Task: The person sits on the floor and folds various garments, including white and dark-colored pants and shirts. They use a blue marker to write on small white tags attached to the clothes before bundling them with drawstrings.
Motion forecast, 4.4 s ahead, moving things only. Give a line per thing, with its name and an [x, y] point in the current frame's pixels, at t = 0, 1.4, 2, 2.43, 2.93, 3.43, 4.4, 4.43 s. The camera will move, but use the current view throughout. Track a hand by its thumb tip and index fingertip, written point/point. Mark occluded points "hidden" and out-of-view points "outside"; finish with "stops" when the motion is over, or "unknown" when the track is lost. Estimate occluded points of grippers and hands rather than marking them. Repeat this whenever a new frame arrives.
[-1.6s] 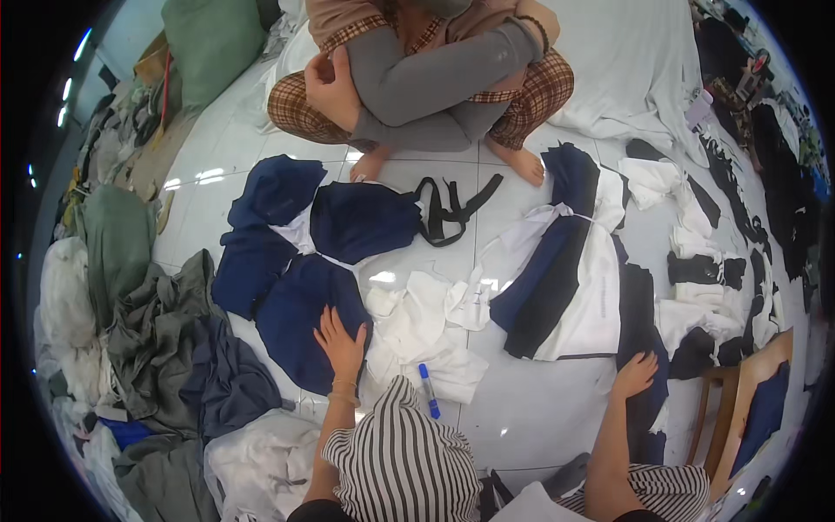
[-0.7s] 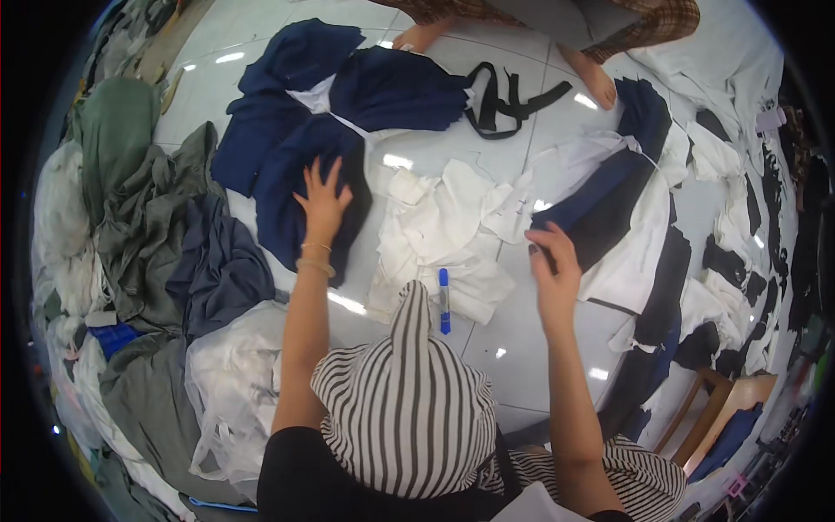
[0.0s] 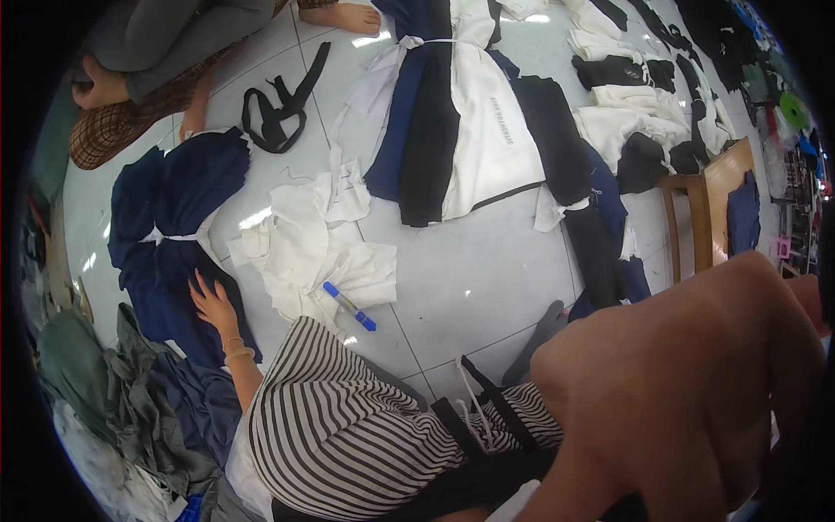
blue marker: [348, 305] [347, 310] [413, 189] [363, 231] [327, 231] [351, 215] [344, 246] [346, 248]
small blue marker cap: [367, 322] hidden hidden hidden hidden [362, 255] [367, 282] [369, 283]
pile of white fabric scraps: [307, 254] [298, 273] [284, 289] [270, 298] [261, 304] [254, 308] [244, 312] [244, 312]
narrow white fabric scrap: hidden hidden hidden hidden [303, 251] [330, 246] [311, 256] [312, 257]
left hand: [216, 281]/[197, 270] [296, 286]/[255, 271] [329, 296]/[307, 272] [291, 284]/[277, 273] [208, 307]/[218, 306] [264, 276]/[270, 274] [300, 272]/[283, 238] [302, 276]/[282, 238]
right hand: [810, 347]/[729, 439] [359, 318]/[361, 307] [415, 197]/[407, 161] [362, 240]/[365, 229] [321, 255]/[328, 246] [340, 226]/[333, 216] [338, 261]/[335, 247] [339, 261]/[336, 247]

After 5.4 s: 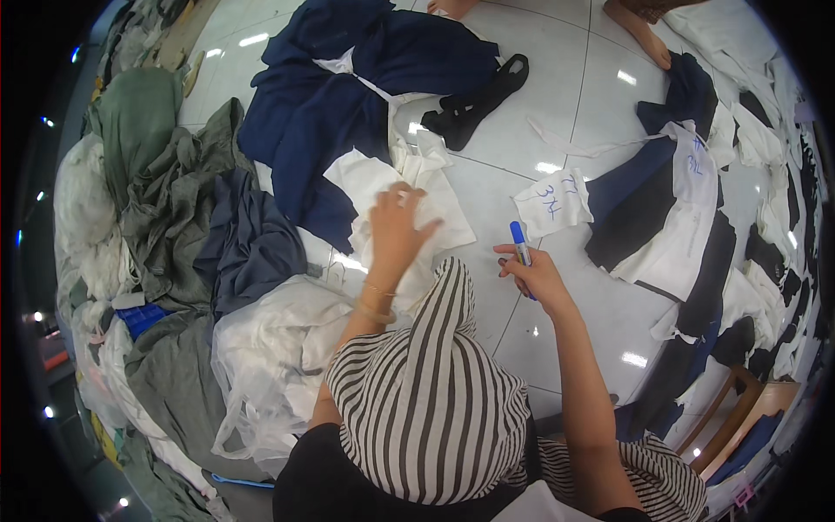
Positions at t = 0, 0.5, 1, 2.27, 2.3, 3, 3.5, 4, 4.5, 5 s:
blue marker: [524, 258] [524, 255] [515, 228] [576, 230] [574, 230] [554, 256] [742, 276] [554, 236] [534, 261] [503, 260]
small blue marker cap: [532, 294] [525, 292] [513, 266] [583, 261] [583, 261] [535, 261] [505, 241] [481, 226] [490, 141] [490, 141]
rectangular white fabric tag: hidden hidden [458, 220] [485, 222] [487, 222] [484, 222] [484, 222] [498, 237] [493, 237] [484, 234]
left hand: [426, 216]/[416, 195] [339, 184]/[340, 186] [457, 234]/[450, 202] [474, 227]/[481, 190] [471, 231]/[479, 195] [522, 275]/[511, 274] [487, 299]/[477, 285] [481, 246]/[476, 232] [484, 245]/[485, 212] [475, 260]/[478, 214]
right hand: [510, 267]/[499, 253] [508, 262]/[500, 249] [492, 235]/[482, 229] [574, 228]/[560, 235] [572, 228]/[558, 236] [555, 245]/[557, 256] [737, 251]/[731, 248] [537, 231]/[534, 213] [514, 250]/[521, 239] [487, 253]/[493, 244]

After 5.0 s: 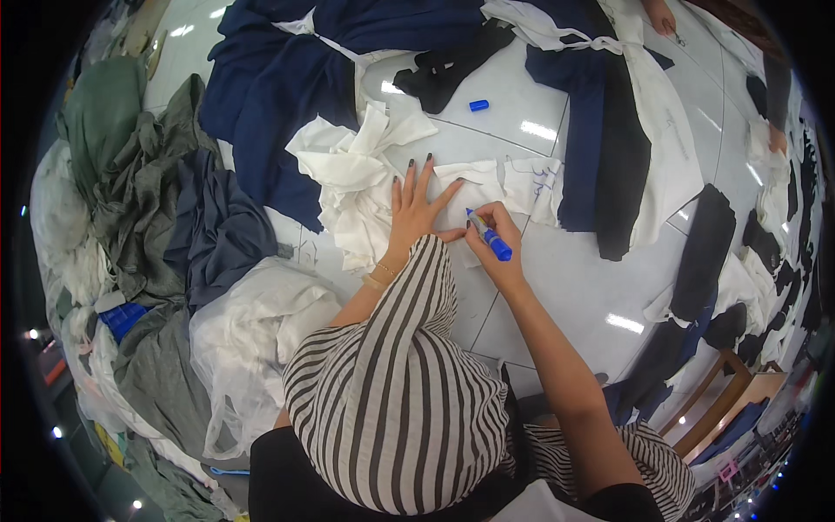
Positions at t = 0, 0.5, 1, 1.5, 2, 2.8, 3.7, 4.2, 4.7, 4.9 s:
blue marker: [488, 234] [480, 236] [487, 229] [476, 224] [499, 220] [491, 219] [492, 213] [561, 223] [515, 240] [483, 246]
right hand: [470, 226]/[477, 216] [464, 230]/[471, 216] [471, 222]/[476, 208] [462, 222]/[464, 207] [481, 216]/[485, 202] [474, 214]/[478, 200] [477, 208]/[480, 193] [551, 210]/[559, 193] [500, 234]/[503, 215] [471, 241]/[476, 226]

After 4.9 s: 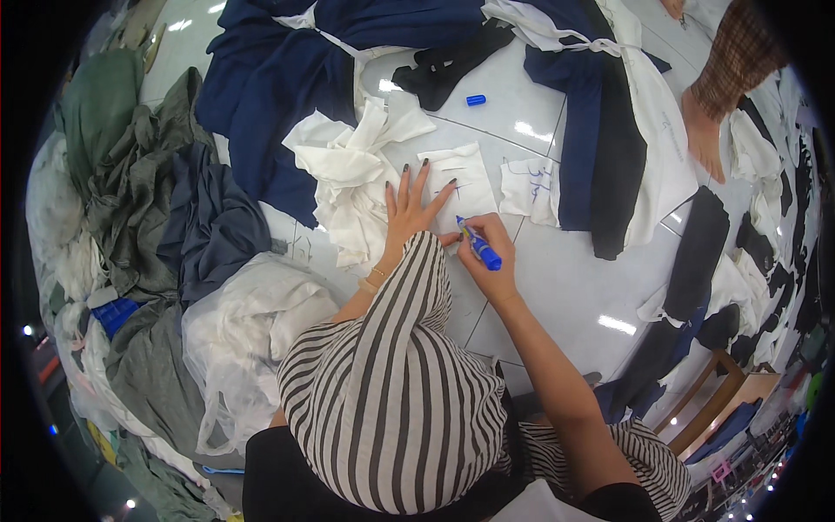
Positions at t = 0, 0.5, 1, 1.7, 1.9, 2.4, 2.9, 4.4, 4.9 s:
blue marker: [479, 244] [472, 242] [474, 254] [565, 223] [570, 225] [547, 231] [480, 240] [506, 238] [584, 217]
small blue marker cap: [476, 99] [476, 99] [476, 99] [476, 99] [476, 99] [476, 99] [476, 99] [476, 99] [480, 127]
left hand: [456, 236]/[453, 186] [451, 235]/[453, 185] [453, 235]/[452, 185] [461, 239]/[454, 182] [483, 237]/[482, 184] [461, 231]/[455, 183] [452, 239]/[456, 186] [456, 239]/[453, 185] [477, 105]/[487, 88]
right hand: [467, 239]/[472, 224] [460, 239]/[465, 224] [461, 246]/[464, 233] [553, 216]/[561, 196] [564, 219]/[573, 198] [530, 222]/[533, 202] [464, 235]/[473, 226] [493, 230]/[501, 217] [570, 209]/[575, 197]

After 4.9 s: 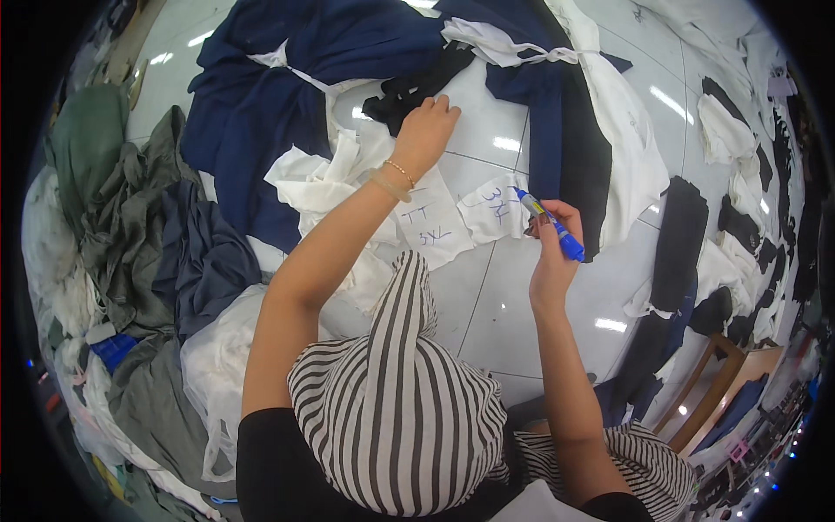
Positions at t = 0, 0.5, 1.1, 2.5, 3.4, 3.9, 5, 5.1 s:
blue marker: [551, 224] [518, 232] [530, 229] [541, 284] [518, 341] hidden [608, 312] [603, 299]
small blue marker cap: [449, 149] [454, 179] [475, 218] hidden [541, 349] hidden hidden hidden
pile of white fabric scraps: [329, 196] [329, 196] [329, 196] [326, 187] [261, 169] [251, 178] [237, 160] [237, 160]
tied navy garment bundle: [278, 85] [278, 85] [278, 85] [283, 80] [250, 58] stops
left hand: [448, 128]/[456, 110] [444, 171]/[458, 170] [469, 211]/[480, 217] [338, 178]/[339, 155] [332, 204]/[322, 181] [286, 240]/[274, 221] [405, 79]/[409, 74] [503, 76]/[504, 66]
right hand: [540, 218]/[544, 206] [503, 234]/[508, 214] [514, 226]/[513, 219] [531, 292]/[542, 282] [520, 233]/[523, 206] [508, 361]/[490, 350] [597, 309]/[607, 294] [589, 300]/[598, 285]

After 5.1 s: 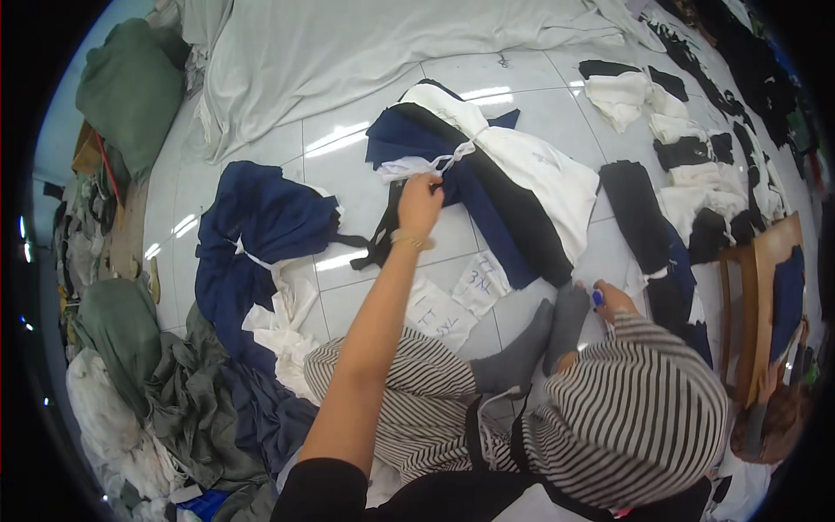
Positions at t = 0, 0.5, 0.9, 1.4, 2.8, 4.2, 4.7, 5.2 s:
blue marker: [599, 299] hidden hidden hidden [601, 277] hidden hidden hidden
white drawstring with attached tag: [420, 166] [430, 175] [435, 171] [425, 141] [410, 160] [383, 206] stops
left hand: [437, 192]/[434, 183] [428, 154]/[420, 154] [430, 175]/[423, 173] [429, 112]/[424, 119] [441, 159]/[437, 164] [495, 176]/[487, 169] [472, 200]/[455, 199] [450, 222]/[446, 222]
right hand: [595, 307]/[596, 292] [557, 184]/[554, 171] [481, 162]/[477, 155] [471, 150]/[473, 148] [451, 127]/[445, 122] [520, 217]/[524, 196] [508, 255]/[510, 246] [499, 252]/[499, 231]

